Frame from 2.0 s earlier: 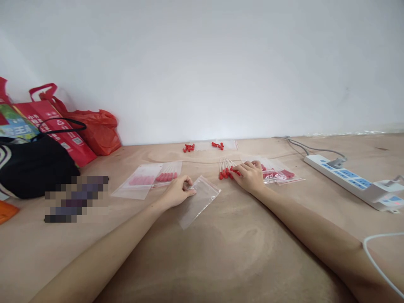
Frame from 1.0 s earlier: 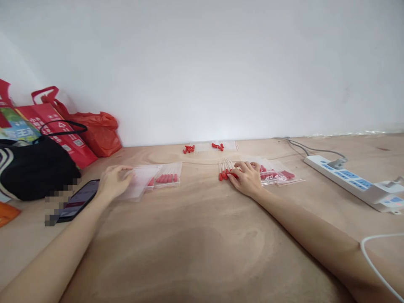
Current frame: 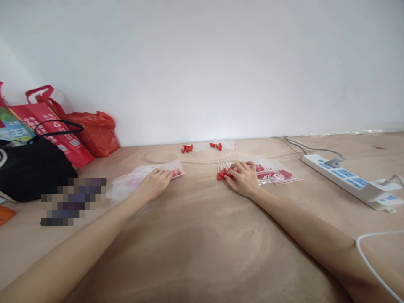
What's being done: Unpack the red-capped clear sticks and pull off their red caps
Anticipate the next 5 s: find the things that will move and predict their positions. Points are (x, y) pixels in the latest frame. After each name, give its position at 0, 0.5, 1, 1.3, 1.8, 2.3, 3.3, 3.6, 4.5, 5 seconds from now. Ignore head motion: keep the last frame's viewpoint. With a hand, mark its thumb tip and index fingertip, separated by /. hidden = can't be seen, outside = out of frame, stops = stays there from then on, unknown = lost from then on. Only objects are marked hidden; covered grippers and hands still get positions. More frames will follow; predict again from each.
clear zip bag for red-capped sticks: (169, 171) (197, 180) (198, 181) (198, 181) (198, 181) (199, 181) (202, 200) stops
left hand: (168, 179)/(172, 181) (199, 191)/(202, 195) (204, 192)/(206, 196) (203, 193)/(204, 196) (203, 193)/(204, 196) (204, 193)/(206, 198) (197, 198)/(202, 188) (198, 206)/(200, 191) stops
right hand: (227, 176)/(228, 175) (214, 188)/(209, 184) (212, 190)/(213, 189) (211, 191)/(213, 192) (209, 193)/(209, 194) (208, 192)/(208, 196) (217, 195)/(213, 193) (217, 204)/(210, 192) (212, 201)/(211, 195) (216, 206)/(213, 196)

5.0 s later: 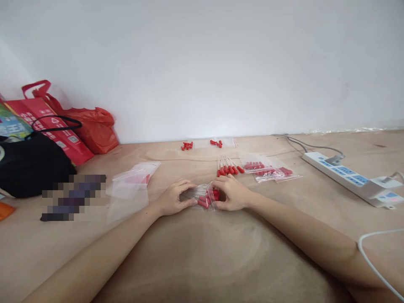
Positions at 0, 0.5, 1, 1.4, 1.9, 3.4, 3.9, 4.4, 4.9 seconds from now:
clear zip bag for red-capped sticks: (199, 196) (201, 196) (201, 196) (201, 198) (202, 199) (202, 199) (202, 199) (202, 199) (207, 205)
bunch of red-capped clear sticks: (208, 193) (211, 192) (216, 185) (235, 161) (217, 166) (212, 168) (212, 168) (212, 168) hidden
bunch of red-capped clear sticks: hidden (198, 200) (199, 199) (198, 199) (199, 200) (199, 199) (211, 194) (231, 173) (218, 161)
left hand: (197, 201)/(198, 189) (197, 202)/(198, 188) (196, 202)/(197, 188) (196, 203)/(198, 189) (195, 203)/(199, 190) (196, 201)/(200, 190) (197, 199)/(200, 190) (195, 202)/(199, 188) (205, 208)/(211, 191)
right hand: (215, 203)/(212, 192) (218, 201)/(213, 190) (228, 188)/(221, 183) (244, 159)/(241, 155) (214, 166)/(209, 166) (213, 208)/(210, 198) (218, 199)/(217, 196) (241, 165)/(243, 164) (216, 160)/(216, 162)

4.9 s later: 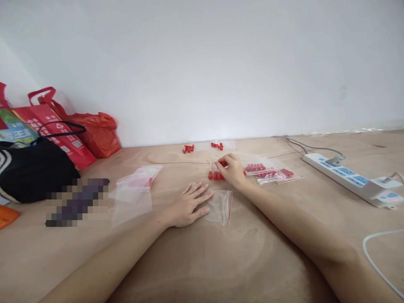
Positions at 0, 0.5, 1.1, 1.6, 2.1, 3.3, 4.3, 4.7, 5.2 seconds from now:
clear zip bag for red-capped sticks: (210, 207) (210, 207) (209, 206) (209, 206) (210, 207) (116, 188) (112, 197) stops
clear zip bag for red-capped sticks: hidden hidden hidden hidden hidden (148, 177) (149, 175) (151, 175) (189, 186)
bunch of red-capped clear sticks: (220, 163) (210, 170) stops
right hand: (218, 162)/(218, 165) (212, 173)/(212, 173) (221, 173)/(222, 176) (234, 186)/(234, 188) (230, 205)/(220, 210) (227, 199)/(218, 196) (226, 200)/(218, 197) (226, 200)/(218, 198) (222, 199)/(216, 198)

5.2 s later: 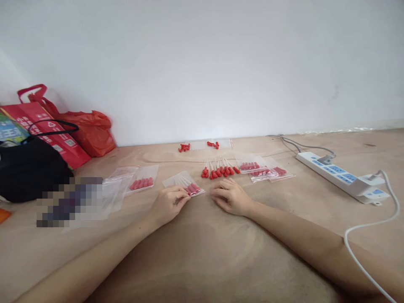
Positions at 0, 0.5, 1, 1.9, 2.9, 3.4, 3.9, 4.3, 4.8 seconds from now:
clear zip bag for red-capped sticks: (184, 185) (186, 186) (186, 186) (186, 186) (193, 203) stops
left hand: (189, 197)/(190, 201) (197, 200)/(194, 205) (197, 202)/(192, 206) (194, 196)/(196, 199) (193, 211)/(195, 193) stops
right hand: (215, 198)/(209, 196) (209, 195)/(205, 195) (206, 195)/(205, 194) (198, 196)/(200, 198) (207, 203)/(205, 193) (206, 209)/(206, 194) (209, 205)/(202, 194) (209, 202)/(204, 194) (212, 200)/(208, 196)

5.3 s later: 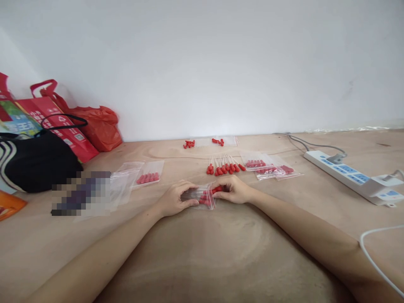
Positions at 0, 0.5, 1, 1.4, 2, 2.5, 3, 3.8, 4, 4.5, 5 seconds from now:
bunch of red-capped clear sticks: (211, 192) (234, 165) (221, 160) (219, 164) (220, 163) (220, 164) hidden hidden hidden hidden hidden
bunch of red-capped clear sticks: (198, 199) (199, 198) (198, 198) (198, 198) (198, 198) (199, 198) (199, 198) (207, 198) (211, 192) (241, 156) (225, 162)
left hand: (199, 202)/(200, 189) (196, 193)/(197, 182) (216, 177)/(209, 157) (219, 180)/(215, 159) (214, 170)/(210, 158) (194, 204)/(200, 193) (195, 204)/(201, 190) (195, 203)/(201, 189) (195, 203)/(200, 190) (197, 197)/(205, 189) (215, 208)/(219, 190)
right hand: (214, 197)/(210, 193) (246, 158)/(243, 156) (224, 160)/(221, 157) (217, 167)/(218, 164) (222, 166)/(223, 164) (217, 197)/(214, 195) (211, 208)/(208, 194) (213, 205)/(212, 200) (216, 195)/(213, 190) (247, 152)/(248, 150) (230, 166)/(223, 161)

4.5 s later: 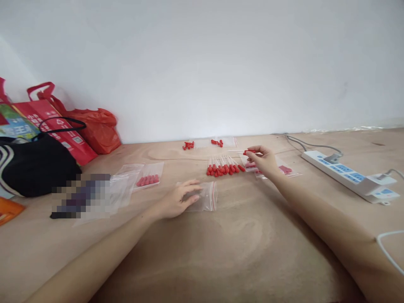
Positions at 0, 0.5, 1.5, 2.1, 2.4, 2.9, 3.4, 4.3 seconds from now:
clear zip bag for red-capped sticks: (197, 196) (193, 197) (124, 178) (115, 184) stops
clear zip bag for red-capped sticks: (149, 175) (149, 175) (149, 175) (149, 176) (150, 170) (192, 176) stops
bunch of red-capped clear sticks: (241, 157) (225, 163) (225, 165) hidden hidden hidden hidden hidden
left hand: (198, 198)/(205, 190) (216, 209)/(219, 191) (119, 171)/(108, 167) (151, 189)/(150, 185) (155, 179)/(160, 180) (202, 188)/(199, 190) (199, 192)/(199, 184) (200, 186)/(201, 189)
right hand: (246, 153)/(247, 151) (229, 167)/(223, 162) (225, 180)/(221, 179) (226, 182)/(221, 180) (226, 182)/(221, 181) (224, 182)/(221, 182) (210, 187)/(207, 183) (209, 184)/(207, 186)

